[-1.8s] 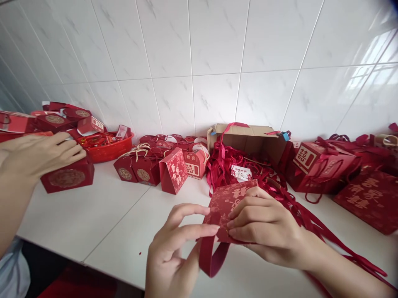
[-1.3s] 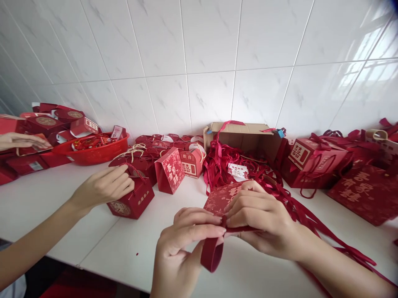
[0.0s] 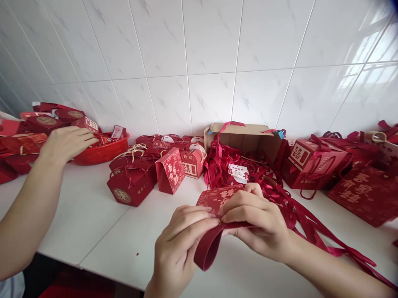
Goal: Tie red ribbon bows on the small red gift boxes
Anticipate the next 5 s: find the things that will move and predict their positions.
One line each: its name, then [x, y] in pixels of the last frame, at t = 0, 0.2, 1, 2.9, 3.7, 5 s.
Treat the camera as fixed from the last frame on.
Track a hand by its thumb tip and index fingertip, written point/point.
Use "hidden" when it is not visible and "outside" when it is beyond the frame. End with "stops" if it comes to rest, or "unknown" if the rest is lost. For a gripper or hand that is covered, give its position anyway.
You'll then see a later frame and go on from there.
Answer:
red floral triangular gift box: [218, 203] [214, 203] [219, 216] [350, 190] stops
red floral triangular gift box: [170, 171] [170, 171] [170, 171] [170, 171] [207, 190] hidden
dark red handle strap: [208, 247] [207, 240] [206, 222] hidden hidden hidden
left hand: [206, 233]/[220, 224] [204, 230]/[219, 223] [205, 219]/[216, 212] [148, 184]/[137, 180] [195, 192]/[182, 183] unknown
right hand: [224, 230]/[225, 226] [220, 232]/[218, 218] [225, 213]/[225, 220] [276, 177]/[275, 177] [269, 177]/[270, 178] [259, 167]/[255, 165]

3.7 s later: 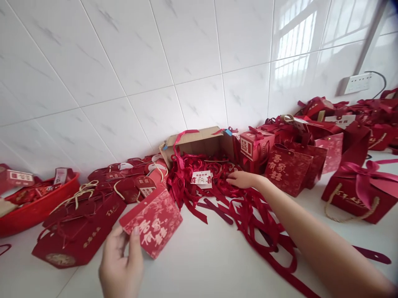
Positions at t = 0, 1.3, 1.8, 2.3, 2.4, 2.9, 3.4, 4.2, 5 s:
red floral triangular gift box: [154, 222] hidden [155, 228] [155, 228] [155, 228] [155, 228] [155, 228] [155, 228] [163, 232]
gold handle strap: hidden hidden [205, 147] [197, 161] [194, 166] [166, 254] [160, 251] [148, 272] [185, 220]
right hand: [227, 179]/[229, 179] [220, 170]/[217, 170] [208, 151]/[202, 141] [197, 163]/[198, 164] [195, 172]/[196, 173] [169, 264]/[166, 249] [162, 258]/[162, 242] [153, 267]/[158, 251] [184, 217]/[182, 219]

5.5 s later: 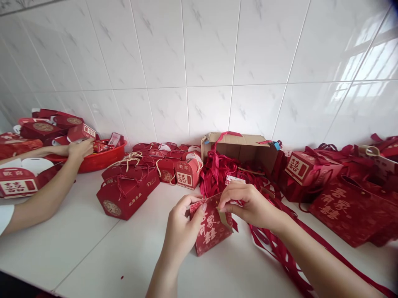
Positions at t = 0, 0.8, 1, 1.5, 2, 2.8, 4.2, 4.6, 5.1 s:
red floral triangular gift box: [213, 225] [212, 227] [215, 224] [225, 208] [220, 218] [224, 213] [221, 204] [223, 201] [222, 219]
gold handle strap: [225, 219] [219, 220] [222, 219] [203, 201] [198, 235] [212, 240] [216, 248] [214, 247] [204, 226]
left hand: [206, 204]/[206, 205] [207, 202]/[207, 202] [207, 202]/[207, 201] [208, 203]/[196, 194] [191, 212]/[175, 209] [219, 220]/[219, 219] [221, 238]/[228, 230] [215, 234]/[223, 226] [216, 218]/[196, 204]
right hand: [221, 208]/[221, 213] [216, 202]/[215, 202] [215, 201]/[216, 195] [226, 189]/[233, 191] [232, 227]/[240, 232] [234, 230]/[235, 235] [230, 227]/[227, 223] [232, 227]/[229, 225] [230, 217]/[232, 224]

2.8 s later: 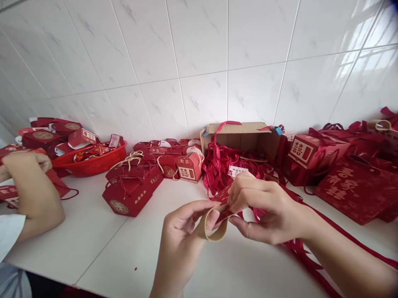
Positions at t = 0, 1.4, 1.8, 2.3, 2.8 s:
red floral triangular gift box: [224, 203] [220, 194] [221, 191] [221, 209] [308, 272]
gold handle strap: [214, 230] [218, 238] [215, 237] [204, 217] [263, 245]
left hand: [219, 211]/[220, 209] [223, 227]/[228, 219] [217, 224]/[223, 216] [216, 208]/[195, 196] [280, 239]/[248, 214]
right hand: [235, 219]/[236, 223] [232, 216]/[227, 213] [233, 216]/[230, 214] [230, 207]/[232, 213] [299, 255]/[325, 243]

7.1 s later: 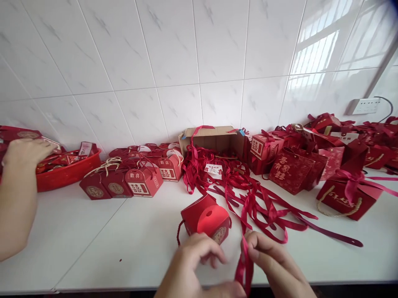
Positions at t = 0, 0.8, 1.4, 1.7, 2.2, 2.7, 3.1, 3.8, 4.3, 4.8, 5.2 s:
square red gift box with cord handles: [205, 223] [205, 234] [207, 242] [204, 238] [203, 240] [211, 247] [215, 245] [220, 243] stops
red satin ribbon: [244, 265] [228, 252] [235, 256] [235, 204] [225, 224] [218, 230] [220, 230] [215, 223] [218, 228] [212, 227] [211, 225]
left hand: [197, 235]/[188, 248] [200, 219]/[211, 215] [203, 207]/[215, 206] [194, 212]/[195, 194] [186, 219]/[185, 218] [193, 230]/[188, 225] [188, 218]/[185, 234] [196, 228]/[197, 230] [192, 229]/[190, 235] unknown

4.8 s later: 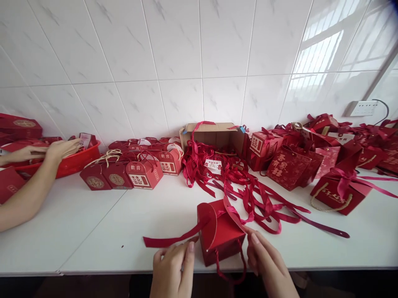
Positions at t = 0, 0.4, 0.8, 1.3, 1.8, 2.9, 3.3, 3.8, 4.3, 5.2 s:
red satin ribbon: [211, 218] [211, 215] [213, 212] [215, 210] [201, 197] [217, 150] [210, 176] [217, 163] [219, 209] [219, 218]
right hand: [250, 238]/[241, 235] [254, 225]/[254, 238] [262, 202]/[259, 196] [276, 188]/[274, 187] [254, 152]/[244, 152] [222, 156]/[212, 156] [223, 171]/[209, 175] [240, 164]/[223, 154] [289, 197]/[282, 193] [233, 221]/[223, 212]

